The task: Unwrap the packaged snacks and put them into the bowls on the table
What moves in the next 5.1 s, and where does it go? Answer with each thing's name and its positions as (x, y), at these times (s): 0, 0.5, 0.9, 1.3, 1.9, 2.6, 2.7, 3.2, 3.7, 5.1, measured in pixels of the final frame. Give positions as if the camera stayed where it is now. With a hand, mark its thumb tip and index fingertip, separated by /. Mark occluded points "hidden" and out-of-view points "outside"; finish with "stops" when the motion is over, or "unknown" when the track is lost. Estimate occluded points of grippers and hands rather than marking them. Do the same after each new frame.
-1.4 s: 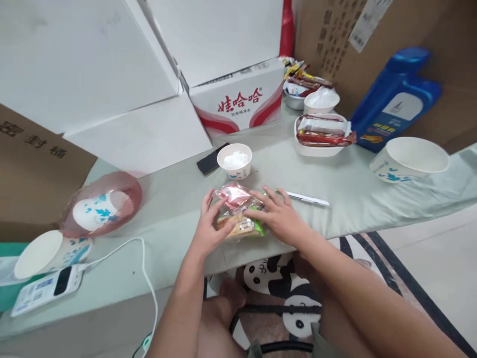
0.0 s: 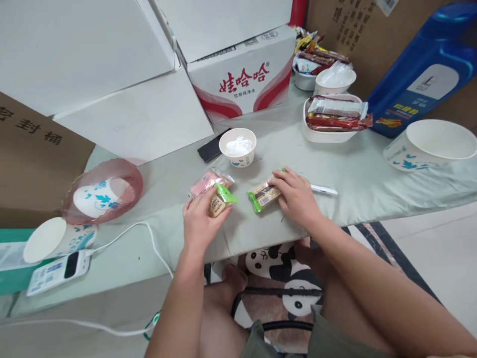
green-edged cracker packs: (265, 194) (273, 189) (266, 180) (276, 188) (266, 200) (262, 195) (260, 194) (259, 191) (268, 198) (269, 201)
green-edged yellow cracker bundle: (221, 200) (202, 209) stops
white craft knife: (319, 189) (311, 192) (322, 178) (306, 177) (299, 180) (277, 198) (278, 198) (313, 181) (332, 181) (332, 181)
left hand: (229, 207)/(219, 190) (252, 210)/(254, 195) (263, 192)/(258, 181) (280, 195)/(273, 185) (267, 201)/(251, 185) (257, 202)/(255, 191) (255, 199)/(252, 187) (247, 195)/(241, 182) (249, 196)/(250, 201) (254, 208)/(254, 198)
right hand: (282, 195)/(266, 185) (308, 195)/(306, 185) (316, 185)/(315, 185) (289, 180)/(291, 189) (292, 181)/(287, 180) (275, 201)/(269, 196) (278, 204)/(273, 199) (314, 183)/(311, 182) (277, 203)/(269, 190) (288, 205)/(287, 206)

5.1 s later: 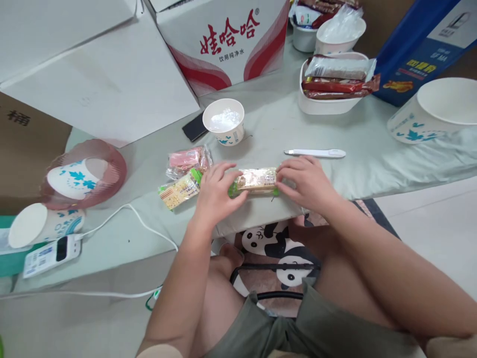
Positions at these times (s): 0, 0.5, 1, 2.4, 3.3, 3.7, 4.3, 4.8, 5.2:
green-edged cracker packs: (256, 181) (260, 184) (246, 195) (258, 206) (309, 144) (321, 149) (293, 168) (313, 149) (323, 146)
clear plastic wrap: (256, 179) (257, 170) (231, 187) (223, 186) (251, 213) (252, 214) (249, 207) (252, 205) (257, 201)
left hand: (241, 189)/(241, 178) (227, 173)/(228, 179) (201, 157)/(200, 168) (167, 160)/(159, 170) (202, 161)/(196, 168) (208, 162)/(204, 166) (224, 172)/(212, 156) (218, 171)/(206, 153) (225, 178)/(216, 150)
right hand: (277, 184)/(276, 185) (298, 149)/(286, 147) (257, 197)/(242, 181) (268, 206)/(253, 191) (304, 141)/(291, 141) (319, 151)/(296, 144) (279, 187)/(269, 180) (291, 159)/(295, 151) (329, 140)/(308, 136)

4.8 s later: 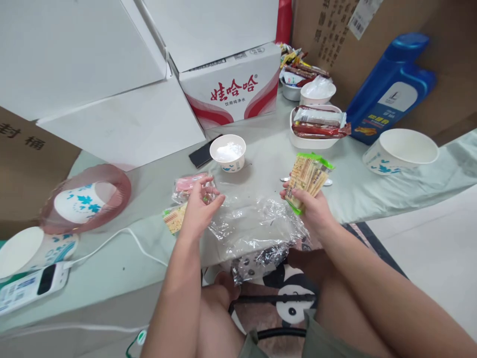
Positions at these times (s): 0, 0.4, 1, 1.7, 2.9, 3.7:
green-edged cracker packs: (306, 179) (314, 177) (313, 175) (315, 113) (308, 115) (312, 114)
clear plastic wrap: (255, 229) (260, 224) (265, 220) (270, 202) (256, 194) (253, 204)
left hand: (225, 196)/(214, 180) (230, 203)/(223, 177) (235, 200)/(226, 173) (237, 193)/(228, 169) (234, 190)/(225, 167) (227, 197)/(218, 171)
right hand: (289, 188)/(291, 180) (318, 174)/(301, 168) (296, 187)/(293, 179) (311, 125)/(315, 108) (302, 118)/(300, 107) (314, 140)/(305, 121)

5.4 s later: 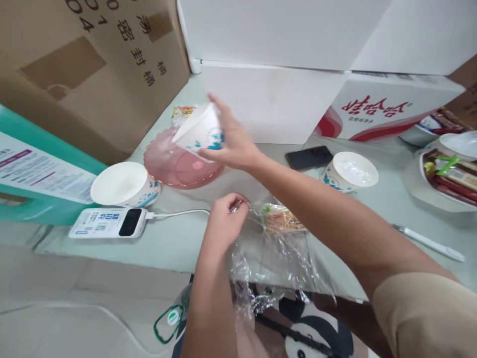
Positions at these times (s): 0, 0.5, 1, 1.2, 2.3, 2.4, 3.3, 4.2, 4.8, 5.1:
clear plastic wrap: (272, 264) (287, 265) (282, 270) (283, 267) (374, 321) (379, 322) (423, 343) (431, 341) (451, 341) (463, 317)
translucent pink plastic bowl: (181, 161) (181, 161) (185, 154) (182, 149) (403, 241) (401, 230) (412, 225) stops
left hand: (245, 206)/(249, 207) (264, 207)/(265, 207) (260, 210)/(263, 209) (261, 210)/(264, 211) (367, 234)/(345, 235) (372, 238)/(348, 238) (372, 252)/(346, 247) (387, 258)/(352, 246) (385, 272)/(357, 257) (373, 250)/(356, 254)

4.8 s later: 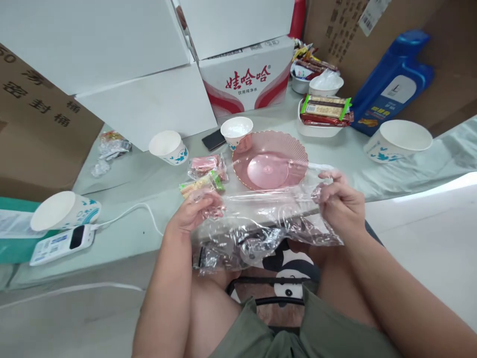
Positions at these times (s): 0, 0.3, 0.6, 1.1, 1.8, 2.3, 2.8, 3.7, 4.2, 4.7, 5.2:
clear plastic wrap: (265, 224) (272, 207) (264, 202) (251, 242) (257, 188) (262, 189) (262, 185) (267, 216) (261, 198) (259, 201) (253, 207)
left hand: (218, 200)/(218, 198) (210, 189)/(216, 196) (222, 191)/(215, 182) (223, 205)/(225, 191) (237, 188)/(221, 162) (250, 195)/(247, 185) (242, 192)/(233, 160) (260, 213)/(259, 197) (251, 188)/(242, 180) (239, 195)/(240, 191) (243, 200)/(239, 172)
right hand: (316, 189)/(321, 202) (318, 184)/(321, 193) (320, 196)/(309, 201) (253, 230)/(244, 211) (270, 190)/(270, 194) (276, 188)/(274, 176) (284, 185)/(286, 165) (290, 199)/(289, 197) (279, 189)/(283, 192) (280, 197)/(269, 197) (261, 213)/(261, 210)

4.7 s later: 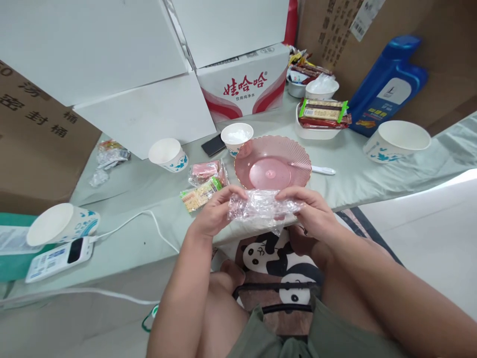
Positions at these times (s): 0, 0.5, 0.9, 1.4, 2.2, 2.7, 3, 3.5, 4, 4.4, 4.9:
green-edged yellow cracker bundle: (201, 194) (201, 194) (201, 194) (201, 194) (201, 194) (201, 194) (201, 194) (201, 194) (201, 194) (202, 189) (197, 180)
clear plastic wrap: (263, 208) (258, 214) (262, 200) (238, 178) (238, 175) (232, 168) (232, 173) (242, 132) (239, 133) stops
white bowl of red snack sticks: (320, 122) (320, 122) (320, 122) (320, 122) (313, 109) stops
left hand: (244, 203)/(244, 198) (247, 207)/(242, 179) (265, 203)/(263, 188) (239, 170)/(233, 163) (238, 163)/(235, 156) (233, 157)/(226, 152) (230, 171)/(222, 157) (196, 169)/(192, 165) (194, 166)/(193, 166) (223, 192)/(216, 172) (209, 187)/(192, 167)
right hand: (285, 203)/(273, 203) (266, 219)/(266, 217) (281, 199)/(273, 203) (317, 134)/(316, 131) (315, 113)/(314, 113) (322, 111)/(322, 109) (242, 162)/(240, 148) (242, 128)/(236, 125) unknown

